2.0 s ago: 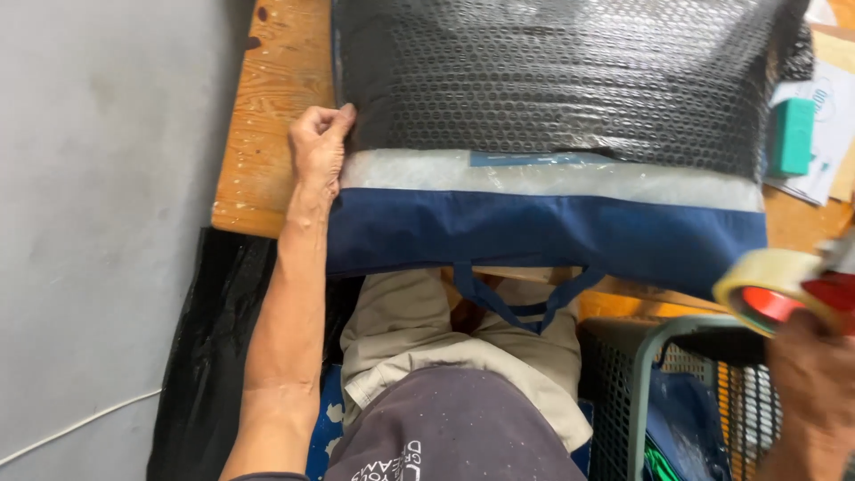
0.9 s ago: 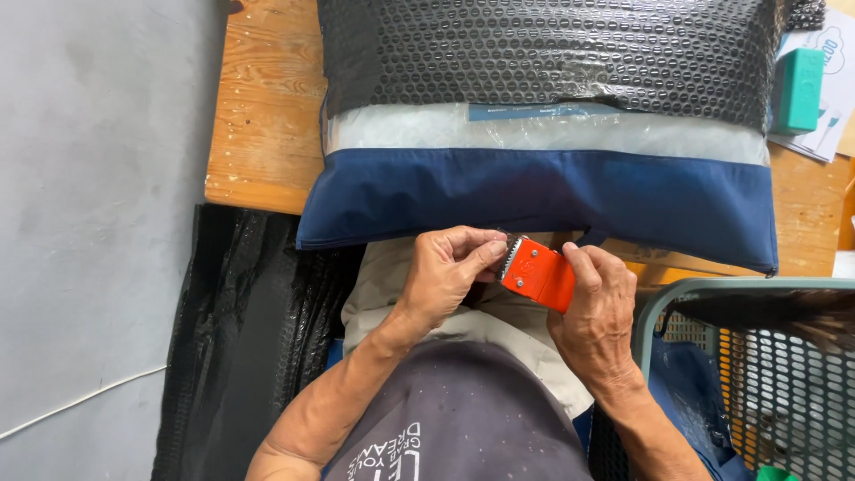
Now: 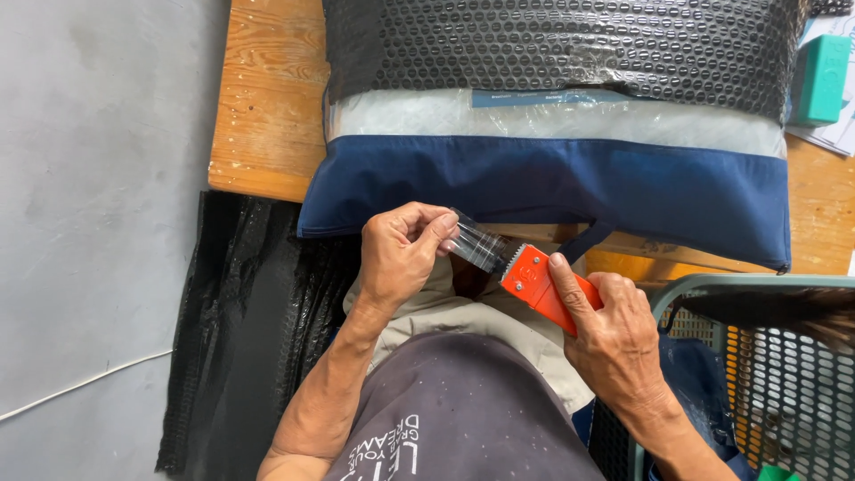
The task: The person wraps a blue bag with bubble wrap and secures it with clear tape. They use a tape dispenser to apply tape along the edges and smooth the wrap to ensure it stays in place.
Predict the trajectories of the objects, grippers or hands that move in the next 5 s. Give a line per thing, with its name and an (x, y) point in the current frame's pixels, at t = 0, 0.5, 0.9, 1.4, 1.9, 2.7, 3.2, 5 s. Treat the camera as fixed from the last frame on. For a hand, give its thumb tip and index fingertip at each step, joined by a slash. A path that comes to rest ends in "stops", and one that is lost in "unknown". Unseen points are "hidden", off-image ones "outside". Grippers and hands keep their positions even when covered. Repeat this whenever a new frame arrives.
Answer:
orange tape dispenser with roll: (545, 286) (545, 287) (536, 298) (530, 292) (527, 273) (721, 242) (840, 227) hidden
strip of clear tape: (476, 243) (480, 247) (481, 253) (477, 254) (523, 260) (677, 279) (535, 212) (279, 89)
left hand: (452, 216)/(457, 221) (459, 222)/(464, 228) (460, 225)/(463, 232) (458, 231)/(456, 238) (522, 278)/(523, 273) (648, 275)/(655, 252) (483, 192)/(498, 190) (256, 84)/(276, 96)
right hand: (585, 304)/(558, 263) (585, 298)/(552, 261) (577, 307)/(539, 271) (572, 313)/(537, 266) (548, 303)/(524, 259) (724, 262)/(773, 207) (825, 236)/(836, 220) (564, 14)/(560, 19)

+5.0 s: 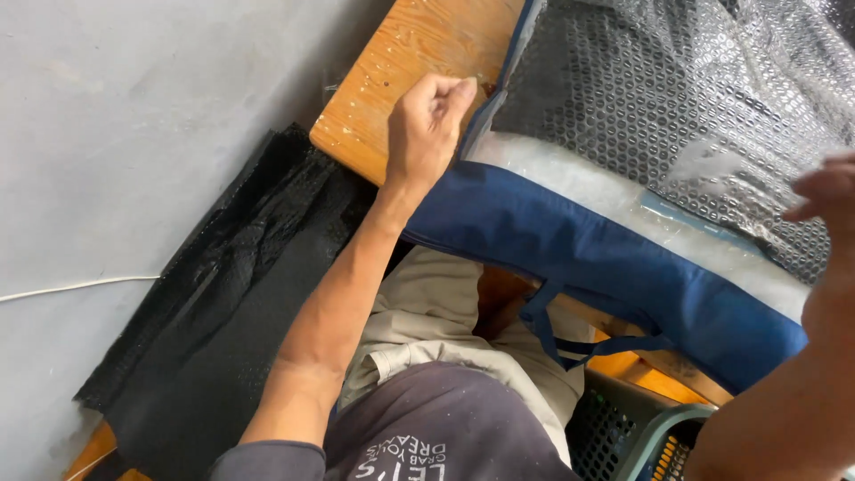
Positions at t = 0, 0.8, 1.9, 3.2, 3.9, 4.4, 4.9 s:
blue and clear bag with pillow: (615, 234) (615, 234) (615, 234) (577, 225) (575, 243) (590, 258) (581, 253)
black bubble wrap sheet: (695, 107) (712, 69) (694, 49) (715, 97) (699, 91) (693, 94) (691, 97)
strip of clear tape: (484, 100) (504, 116) (496, 114) (511, 114) (503, 115) (497, 120) (480, 116)
left hand: (473, 89)/(468, 102) (512, 106)/(499, 97) (502, 113)/(490, 100) (507, 112)/(489, 106) (480, 100)/(474, 99) (507, 148)/(489, 112) (494, 135)/(457, 146)
right hand: (824, 189)/(798, 182) (506, 104)/(523, 104) (494, 122)/(506, 112) (495, 141)/(511, 64) (488, 185)/(524, 103) (483, 189)/(516, 110) (494, 166)/(511, 111)

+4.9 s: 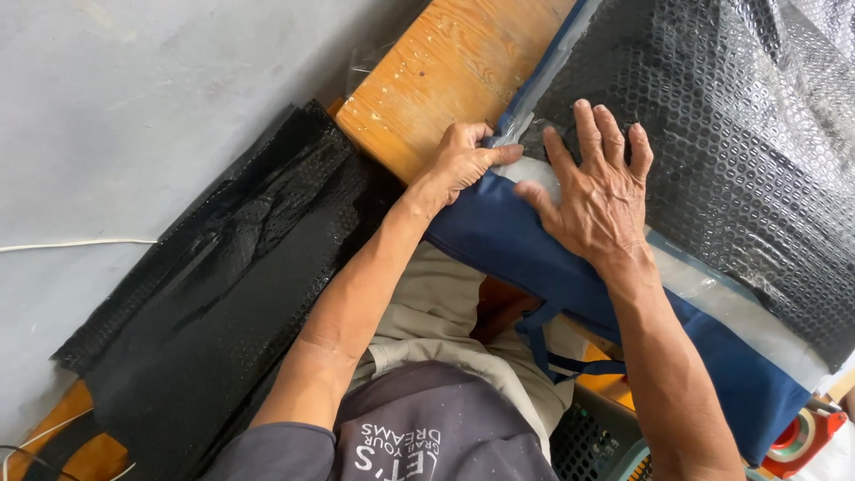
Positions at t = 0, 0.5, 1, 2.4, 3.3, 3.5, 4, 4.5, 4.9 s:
blue and clear bag with pillow: (581, 274) (581, 279) (598, 297) (674, 301) (661, 300) (661, 296) (714, 304) (656, 302) (668, 299)
black bubble wrap sheet: (715, 140) (708, 144) (742, 162) (752, 179) (731, 175) (708, 166) (770, 192) (735, 195) (750, 186)
left hand: (526, 152)/(487, 157) (522, 146)/(487, 150) (513, 167)/(504, 140) outside outside outside (714, 37)/(646, 4) (675, 8)/(641, 8) outside
right hand: (525, 184)/(548, 131) (507, 207)/(510, 173) (558, 225)/(570, 164) outside outside outside outside outside outside

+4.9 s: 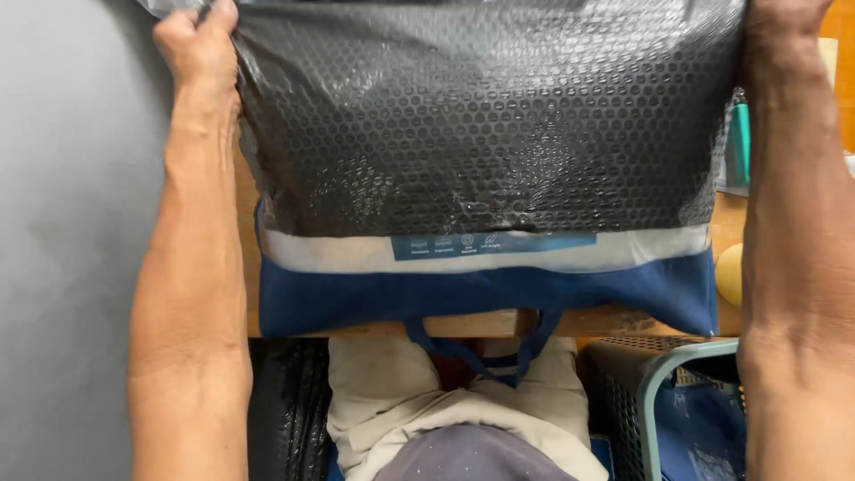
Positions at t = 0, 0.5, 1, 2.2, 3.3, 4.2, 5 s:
blue and clear bag with pillow: (484, 267) (480, 261) (466, 248) (481, 200) (448, 196) hidden hidden
black bubble wrap sheet: (488, 107) (476, 104) (455, 97) (472, 63) (444, 21) (432, 226) (444, 232)
left hand: outside/(215, 23) (245, 34)/(232, 59) (479, 232)/(437, 137) (298, 63)/(266, 67) outside (206, 379)/(201, 366) (182, 356)/(198, 345)
right hand: outside outside (483, 196)/(527, 122) (622, 27)/(669, 18) outside (678, 347)/(685, 341) (698, 345)/(689, 321)

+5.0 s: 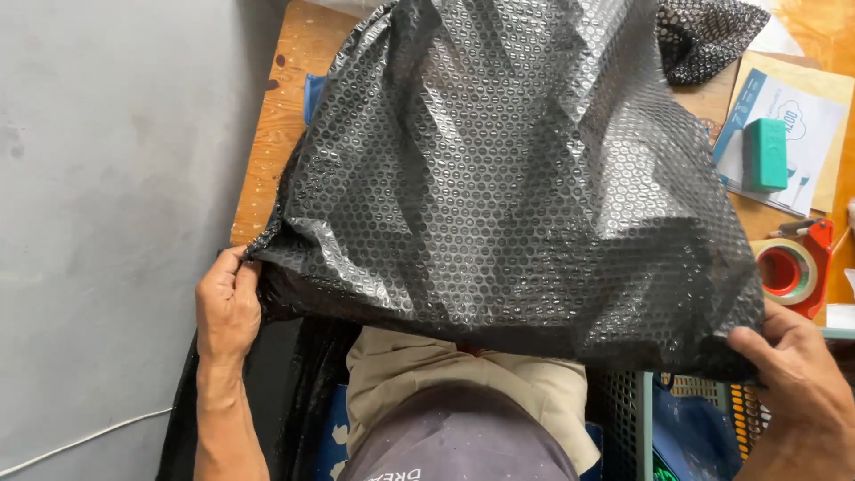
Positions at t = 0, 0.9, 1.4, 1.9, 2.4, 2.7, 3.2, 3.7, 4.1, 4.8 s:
black bubble wrap sheet: (508, 187) (489, 190) (499, 192) (488, 176) (504, 176) (506, 155) (505, 151) (500, 162) (498, 159) (493, 151)
left hand: (252, 261)/(265, 256) (277, 194)/(286, 202) (334, 75)/(314, 90) (312, 50)/(286, 76) (335, 61)/(324, 64) (346, 50)/(342, 53) (344, 61)/(335, 73) (329, 55)/(314, 71) (333, 51)/(307, 46) (555, 162)/(525, 93)
right hand: (719, 324)/(711, 306) (687, 281)/(688, 283) (683, 283)/(685, 283) (672, 284)/(667, 293) (696, 183)/(691, 185) (678, 110)/(679, 123) (683, 78)/(671, 75) (706, 77)/(702, 90) (679, 89)/(694, 106) (684, 85)/(692, 97)

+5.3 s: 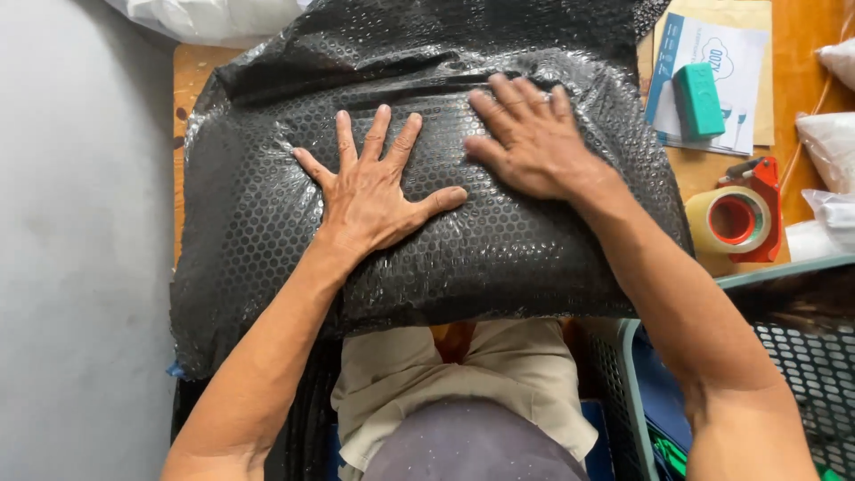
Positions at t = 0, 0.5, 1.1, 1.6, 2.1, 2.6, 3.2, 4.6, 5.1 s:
black bubble wrap sheet: (421, 174) (419, 177) (413, 185) (431, 193) (431, 192) (456, 187) (394, 199) (436, 168) (436, 165)
left hand: (463, 193)/(416, 115) (463, 195)/(415, 120) (464, 195)/(416, 116) (463, 196)/(414, 117) (418, 164)/(380, 108) (260, 108)/(244, 107) (192, 329)/(205, 329) (291, 90)/(235, 82) (276, 84)/(263, 98)
right hand: (464, 144)/(470, 91) (578, 70)/(601, 54) (598, 214)/(624, 173) (688, 233)/(712, 214) (415, 169)/(420, 115) (411, 176)/(431, 114) (405, 167)/(439, 103) (571, 64)/(618, 59) (602, 57)/(630, 41)

